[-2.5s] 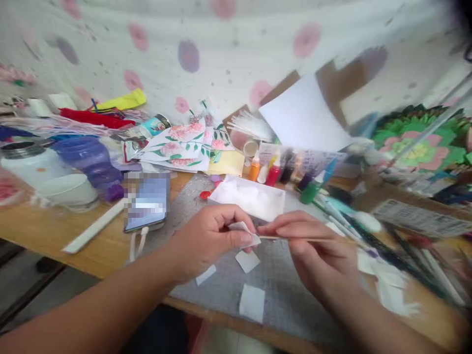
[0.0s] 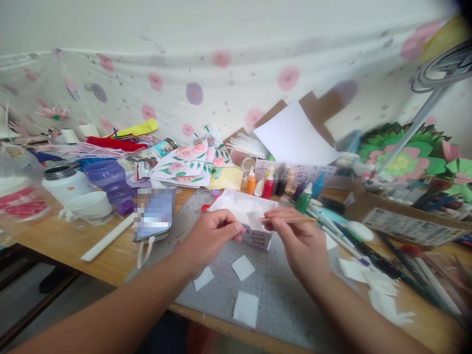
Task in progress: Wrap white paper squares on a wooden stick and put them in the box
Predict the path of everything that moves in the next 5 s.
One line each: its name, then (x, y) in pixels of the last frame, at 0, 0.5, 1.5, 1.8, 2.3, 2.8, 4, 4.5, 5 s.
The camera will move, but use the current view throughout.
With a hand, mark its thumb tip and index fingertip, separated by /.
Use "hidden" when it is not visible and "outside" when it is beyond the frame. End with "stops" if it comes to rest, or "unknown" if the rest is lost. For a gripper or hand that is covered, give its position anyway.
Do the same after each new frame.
thin wooden stick: (289, 219) (279, 223) (286, 213) (278, 224) (287, 211) (288, 206) (290, 229) (289, 232) (288, 219)
white paper square: (249, 219) (248, 225) (248, 226) (247, 226) (247, 226) (235, 234) (245, 240) (250, 240) (250, 227)
left hand: (244, 223)/(241, 233) (255, 226)/(249, 234) (245, 228)/(241, 235) (246, 227)/(241, 234) (245, 228)/(241, 236) (240, 227)/(228, 236) (254, 245)/(241, 234) (251, 241)/(246, 239) (243, 227)/(239, 237)
right hand: (274, 219)/(267, 223) (266, 225)/(259, 230) (274, 213)/(272, 220) (266, 227)/(261, 228) (275, 210)/(272, 218) (273, 205)/(272, 211) (274, 233)/(270, 228) (267, 233)/(259, 231) (273, 218)/(266, 220)

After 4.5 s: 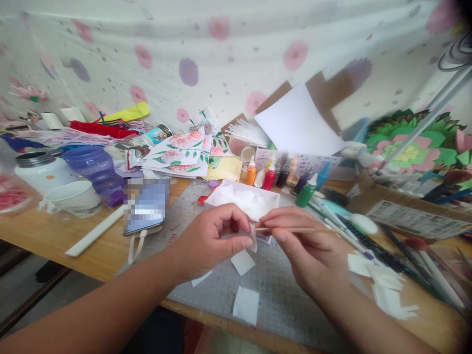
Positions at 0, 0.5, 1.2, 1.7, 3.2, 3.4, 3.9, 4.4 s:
thin wooden stick: (299, 230) (294, 214) (310, 218) (290, 229) (305, 242) (306, 243) (308, 240) (309, 240)
white paper square: (251, 237) (251, 223) (233, 238) (245, 228) stops
left hand: (252, 239)/(247, 237) (243, 223)/(239, 234) (238, 236)/(227, 242) (246, 224)/(240, 233) (251, 230)/(245, 216) stops
right hand: (271, 231)/(263, 229) (277, 213)/(269, 216) (289, 216)/(283, 214) (276, 233)/(268, 231) (279, 240)/(270, 234) stops

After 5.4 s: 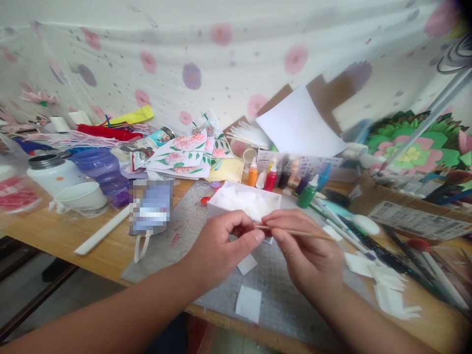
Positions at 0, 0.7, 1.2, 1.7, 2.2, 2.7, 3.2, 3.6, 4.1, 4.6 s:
thin wooden stick: (294, 232) (296, 201) (304, 201) (292, 215) (293, 225) (297, 233) (299, 232) (297, 234) (295, 237) (293, 209)
white paper square: (255, 230) (245, 202) hidden hidden hidden hidden hidden hidden hidden hidden
white paper square: (246, 264) (246, 264) (246, 264) (247, 269) (239, 231) (243, 235) (246, 241) (246, 243) (252, 230) (245, 215)
left hand: (262, 234)/(254, 244) (224, 206)/(225, 214) (239, 223)/(244, 219) (248, 272)/(244, 271) (247, 224)/(234, 224) (255, 233)/(245, 216) (258, 241)/(246, 224) (259, 245)/(247, 226) (242, 211)/(234, 239) (243, 229)/(237, 232)
right hand: (272, 232)/(264, 229) (283, 200)/(278, 203) (287, 200)/(282, 204) (279, 214)/(273, 215) (280, 228)/(274, 228) (281, 236)/(273, 231) (281, 236)/(277, 230) (279, 237)/(273, 234) (273, 235)/(265, 233) (284, 209)/(274, 212)

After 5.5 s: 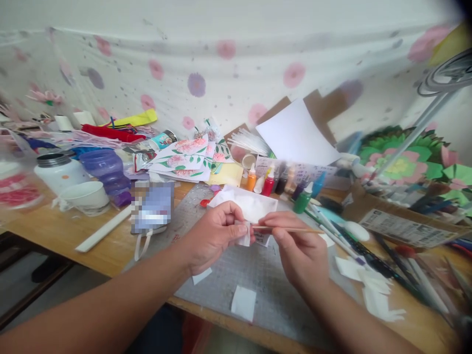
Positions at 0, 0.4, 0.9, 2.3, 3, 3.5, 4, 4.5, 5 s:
thin wooden stick: (288, 228) (288, 233) (288, 236) (291, 238) (288, 240) (287, 210) (299, 217) (298, 233) (294, 245)
white paper square: (243, 233) (244, 234) (244, 235) (246, 240) (250, 226) (243, 227) (238, 231) (246, 229) (244, 235)
left hand: (254, 228)/(241, 222) (257, 229)/(241, 222) (256, 230)/(240, 223) (258, 234)/(243, 226) (249, 215)/(244, 237) (240, 229)/(234, 232) (237, 221)/(236, 230) (254, 228)/(252, 217) (254, 229)/(249, 234)
right hand: (274, 230)/(269, 224) (272, 233)/(265, 231) (271, 237)/(264, 234) (271, 236)/(263, 233) (268, 236)/(260, 233) (277, 208)/(271, 213) (279, 215)/(272, 214) (280, 233)/(274, 227) (273, 244)/(267, 236)

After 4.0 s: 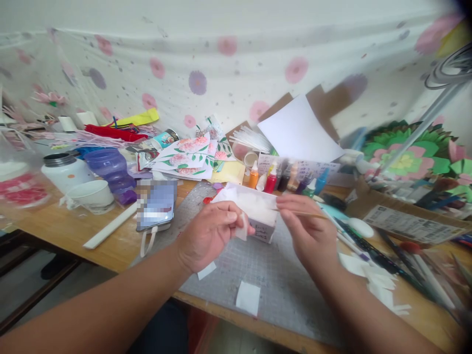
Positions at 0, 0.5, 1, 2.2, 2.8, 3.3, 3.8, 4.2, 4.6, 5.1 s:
thin wooden stick: (302, 213) (302, 228) (298, 240) (299, 245) (299, 244) (300, 243) (300, 244) (301, 248) stops
white paper square: (242, 227) (250, 225) (248, 231) (248, 232) (247, 232) (248, 232) (249, 232) (250, 231) stops
left hand: (241, 217)/(240, 226) (257, 225)/(255, 214) (257, 225)/(253, 230) (259, 223)/(255, 232) (258, 222)/(254, 229) (258, 223)/(255, 230) (259, 223)/(254, 231) (258, 221)/(255, 230) (258, 221)/(253, 230) (261, 225)/(254, 225)
right hand: (282, 211)/(275, 211) (284, 229)/(278, 223) (277, 240)/(271, 231) (275, 241)/(266, 235) (275, 243)/(267, 236) (277, 244)/(269, 237) (279, 243)/(268, 236) (277, 242)/(267, 236) stops

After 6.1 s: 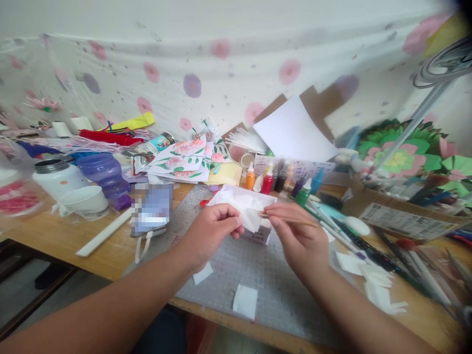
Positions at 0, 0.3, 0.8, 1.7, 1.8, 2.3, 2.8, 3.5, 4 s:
thin wooden stick: (291, 220) (288, 209) (297, 199) (297, 226) (298, 229) (292, 221) (295, 218) (300, 227) (297, 228)
white paper square: (251, 218) (246, 205) hidden hidden hidden hidden hidden hidden hidden
white paper square: (246, 301) (246, 301) (246, 301) (244, 261) (244, 248) (285, 309) (275, 257) (250, 231) (249, 233)
left hand: (244, 220)/(241, 227) (229, 207)/(228, 213) (252, 263)/(250, 257) (249, 255)/(235, 259) (248, 244)/(236, 250) (283, 316)/(288, 298) (279, 257)/(272, 263) (252, 225)/(249, 233) (249, 226)/(248, 222)
right hand: (271, 218)/(265, 217) (273, 206)/(267, 209) (285, 198)/(281, 200) (277, 223)/(269, 226) (277, 230)/(269, 231) (275, 219)/(268, 220) (280, 217)/(274, 218) (281, 230)/(277, 228) (277, 232)/(273, 233)

